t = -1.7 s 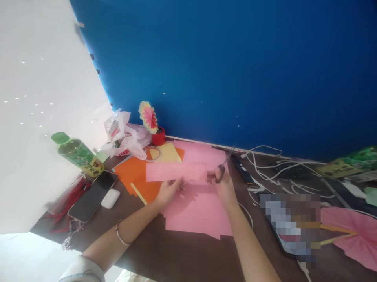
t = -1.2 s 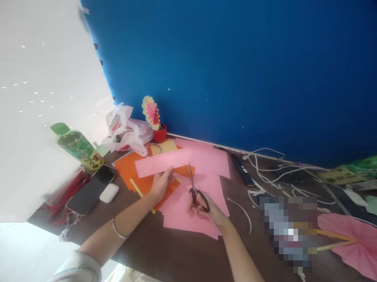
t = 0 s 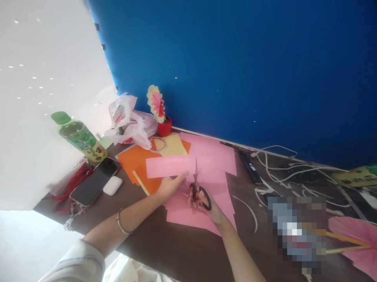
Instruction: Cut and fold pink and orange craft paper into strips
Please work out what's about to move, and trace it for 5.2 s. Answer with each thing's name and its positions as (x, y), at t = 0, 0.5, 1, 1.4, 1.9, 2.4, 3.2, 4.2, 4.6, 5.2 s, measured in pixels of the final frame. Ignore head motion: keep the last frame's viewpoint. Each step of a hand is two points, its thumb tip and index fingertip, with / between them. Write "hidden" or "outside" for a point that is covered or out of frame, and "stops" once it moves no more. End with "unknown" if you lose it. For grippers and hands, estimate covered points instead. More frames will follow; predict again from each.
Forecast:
right hand: (199, 190)/(191, 196) (199, 190)/(191, 195) (198, 189)/(191, 195) (196, 189)/(192, 195) (195, 188)/(193, 196) (193, 188)/(194, 196) stops

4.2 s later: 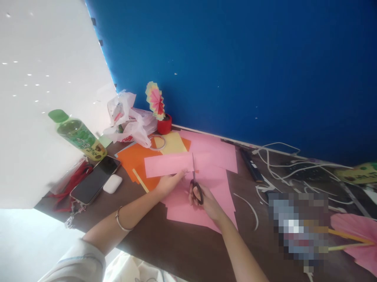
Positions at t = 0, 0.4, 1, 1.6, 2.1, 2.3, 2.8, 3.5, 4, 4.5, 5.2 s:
black-handled scissors: (194, 181) (195, 181) (195, 180) (197, 178) (198, 174) (206, 170) (243, 158) (248, 175) stops
pink paper strip: (170, 164) (169, 165) (169, 164) (169, 163) (163, 160) (162, 157) (166, 159) (178, 170) (194, 177) (194, 183) (194, 182)
left hand: (184, 169)/(183, 180) (184, 170)/(182, 180) (184, 171)/(183, 180) (183, 169)/(181, 180) (179, 163)/(176, 174) (177, 162)/(174, 172) (182, 168)/(177, 178) (191, 182)/(190, 185) (184, 182)/(185, 174) (187, 184)/(185, 183) (185, 181)/(187, 181)
right hand: (192, 186)/(193, 194) (192, 185)/(193, 194) (191, 185)/(193, 194) (193, 184)/(196, 190) (198, 179)/(199, 177) (206, 174)/(206, 172) (237, 165)/(244, 165) (214, 173)/(212, 167) (208, 176)/(210, 166) (201, 187)/(201, 183) (201, 187)/(198, 184)

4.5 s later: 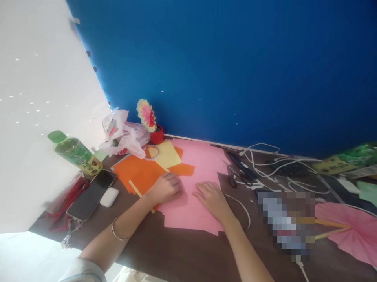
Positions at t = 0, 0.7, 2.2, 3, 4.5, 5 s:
pink paper strip: (188, 188) (188, 187) (188, 182) (190, 181) (194, 183) (196, 179)
narrow yellow paper strip: (141, 196) (141, 196) (141, 196) (141, 196) (138, 187) (138, 190)
left hand: (182, 190)/(179, 189) (179, 187)/(181, 187) (177, 181)/(172, 184) (187, 200)/(188, 185) (190, 205)/(190, 185) (185, 192)/(184, 175)
right hand: (194, 191)/(194, 188) (194, 192)/(192, 189) (196, 187)/(198, 191) (197, 185)/(198, 188) (205, 192)/(207, 196) (205, 188)/(208, 191)

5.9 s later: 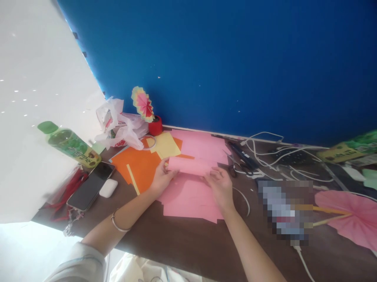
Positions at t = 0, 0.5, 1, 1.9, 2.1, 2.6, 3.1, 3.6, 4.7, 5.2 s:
pink paper strip: (191, 166) (191, 165) (191, 167) (191, 175) (192, 176) (193, 177) (194, 176) (195, 170) stops
left hand: (179, 169)/(173, 159) (178, 168)/(171, 162) (181, 171)/(175, 164) (183, 182)/(193, 181) (183, 182)/(192, 180) (182, 181)/(191, 181) (179, 176)/(185, 174) (179, 175)/(187, 173) (189, 180)/(189, 183) (191, 180)/(191, 180)
right hand: (206, 174)/(213, 170) (205, 174)/(211, 171) (203, 177)/(208, 170) (195, 185)/(189, 183) (195, 186)/(190, 185) (198, 186)/(196, 190) (209, 181)/(208, 186) (206, 172)/(202, 181) unknown

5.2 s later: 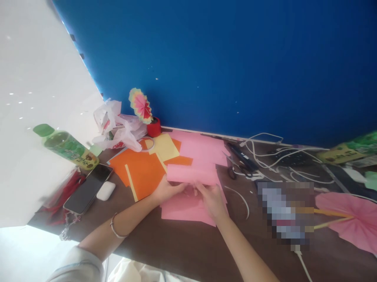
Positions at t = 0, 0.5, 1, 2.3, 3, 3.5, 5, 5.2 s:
left hand: (188, 182)/(189, 183) (185, 182)/(183, 187) (181, 181)/(181, 189) (177, 170)/(178, 173) (176, 168)/(175, 172) (175, 167)/(175, 171) (180, 177)/(182, 178) (181, 179)/(182, 178)
right hand: (195, 182)/(197, 193) (194, 183)/(198, 193) (197, 182)/(203, 188) (201, 180)/(205, 188) (211, 174)/(211, 172) (205, 181)/(205, 177) (196, 180)/(195, 182) (195, 181)/(194, 182)

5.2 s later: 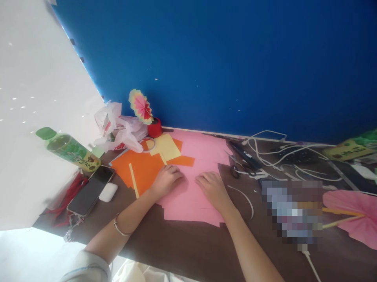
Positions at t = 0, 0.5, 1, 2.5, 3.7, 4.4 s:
left hand: (183, 179)/(184, 178) (182, 176)/(182, 176) (178, 175)/(175, 176) (185, 185)/(191, 177) (189, 192)/(189, 174) (189, 193)/(188, 172)
right hand: (197, 181)/(196, 182) (196, 180)/(196, 181) (198, 178)/(200, 182) (200, 174)/(205, 180) (193, 185)/(187, 179) (194, 186)/(190, 175)

